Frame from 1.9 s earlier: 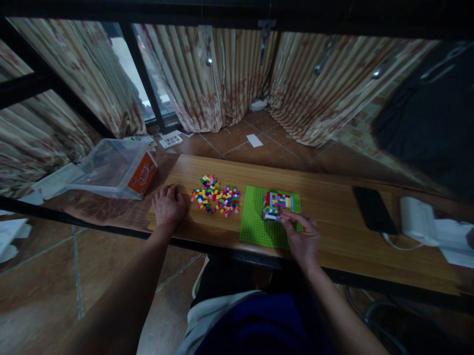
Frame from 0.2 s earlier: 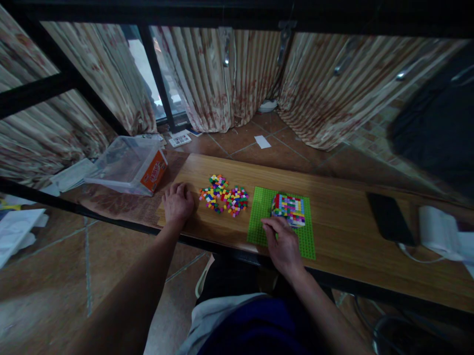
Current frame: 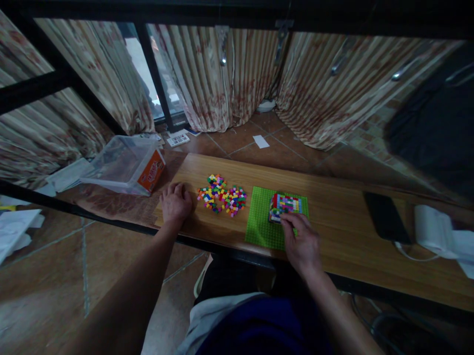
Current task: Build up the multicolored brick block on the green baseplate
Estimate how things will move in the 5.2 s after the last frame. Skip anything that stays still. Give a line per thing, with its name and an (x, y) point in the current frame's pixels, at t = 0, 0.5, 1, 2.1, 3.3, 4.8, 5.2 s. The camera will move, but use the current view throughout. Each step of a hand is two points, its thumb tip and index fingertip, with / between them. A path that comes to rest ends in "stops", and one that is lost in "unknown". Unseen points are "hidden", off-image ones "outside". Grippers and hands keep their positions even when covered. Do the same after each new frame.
small toy brick: hidden hidden hidden hidden hidden (237, 216) (259, 223)
right hand: (284, 220)/(278, 218) (285, 217)/(280, 217) (287, 218)/(286, 214) (288, 215)/(289, 207) (290, 215)/(290, 209) (239, 217)/(235, 221) (264, 228)/(256, 225)

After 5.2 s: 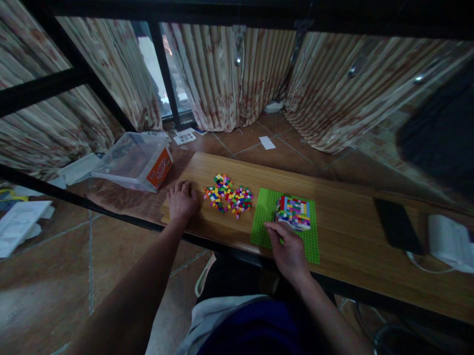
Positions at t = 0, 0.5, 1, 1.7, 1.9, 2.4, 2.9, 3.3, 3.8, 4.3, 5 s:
small toy brick: (265, 225) (289, 217) (286, 213) hidden hidden hidden hidden hidden hidden hidden hidden
small toy brick: hidden hidden hidden hidden hidden hidden hidden hidden (235, 213) (247, 224) (287, 222)
right hand: (271, 229)/(262, 226) (291, 221)/(285, 215) (290, 219)/(283, 209) (290, 217)/(286, 205) (291, 218)/(291, 208) (291, 213)/(295, 206) (290, 215)/(292, 205) (274, 223)/(266, 219) (236, 215)/(235, 213) (250, 225)/(242, 225) (291, 223)/(288, 222)

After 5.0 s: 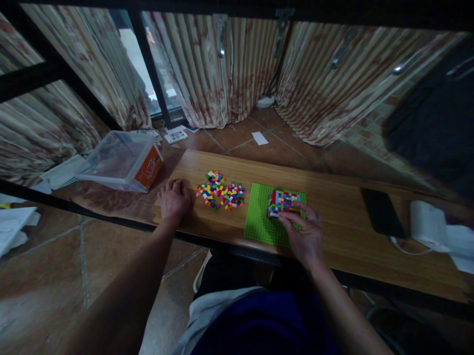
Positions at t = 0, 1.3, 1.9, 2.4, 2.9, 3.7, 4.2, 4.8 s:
small toy brick: hidden hidden hidden hidden (239, 207) (269, 224) (278, 215) (281, 214)
right hand: (282, 217)/(279, 215) (287, 217)/(291, 213) (249, 223)/(244, 221) (243, 206)/(237, 205) (242, 208)/(238, 212) (271, 227)/(267, 226) (280, 216)/(278, 215) (284, 216)/(282, 215)

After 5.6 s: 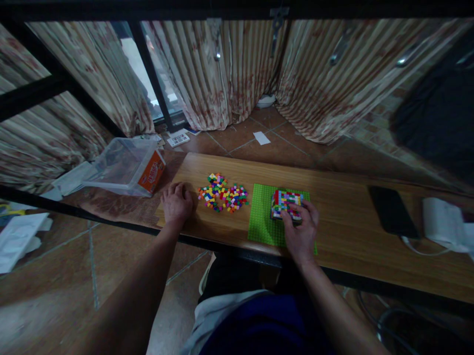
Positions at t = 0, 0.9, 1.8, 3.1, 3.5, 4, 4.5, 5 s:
small toy brick: hidden (247, 203) (252, 216) (277, 211) (279, 209) hidden hidden hidden
right hand: (285, 212)/(289, 207) (249, 207)/(244, 201) (255, 217)/(250, 217) (280, 212)/(277, 212) (281, 211)/(280, 211) (285, 208)/(287, 203) (284, 208)/(285, 203) (262, 211)/(256, 206)

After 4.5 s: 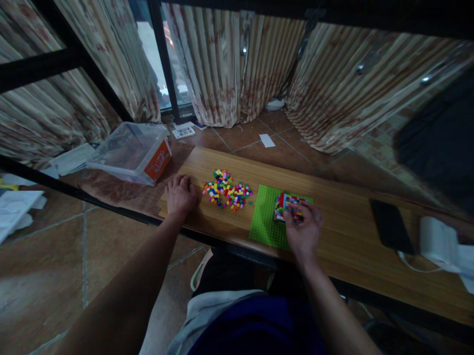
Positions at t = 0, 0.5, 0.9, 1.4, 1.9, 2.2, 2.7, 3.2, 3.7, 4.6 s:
small green toy brick: (250, 202) (250, 202) (250, 203) (248, 215) (281, 222) (280, 219) (281, 218) hidden hidden hidden
right hand: (288, 211)/(289, 206) (267, 212)/(260, 207) (252, 205)/(245, 203) (251, 218)/(245, 217) (284, 226)/(280, 223) (282, 219)/(279, 219) (283, 218)/(282, 219) (284, 222)/(280, 219) (290, 229)/(284, 222) (245, 205)/(238, 203)

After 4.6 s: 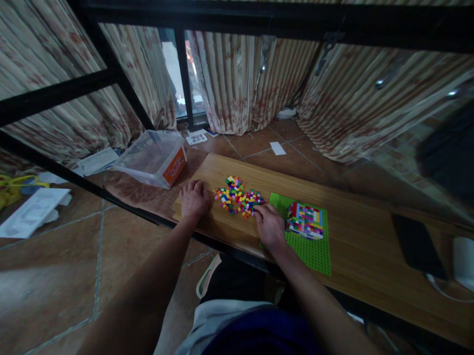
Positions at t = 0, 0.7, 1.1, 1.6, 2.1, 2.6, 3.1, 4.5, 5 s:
small toy brick: (255, 209) (278, 227) (293, 224) (292, 223) (294, 223) hidden hidden hidden hidden
left hand: (205, 190)/(204, 183) (205, 190)/(204, 183) (205, 190)/(204, 182) (204, 190)/(203, 182) (205, 190)/(203, 182) (204, 189)/(202, 182) (204, 189)/(203, 182) (244, 216)/(241, 215) (241, 216)/(243, 215)
right hand: (257, 212)/(250, 209) (281, 229)/(277, 227) (295, 226)/(293, 224) (296, 226)/(293, 223) (297, 225)/(294, 224) (292, 223)/(293, 224) (295, 220)/(293, 224) (345, 249)/(339, 246) (346, 248)/(339, 245)

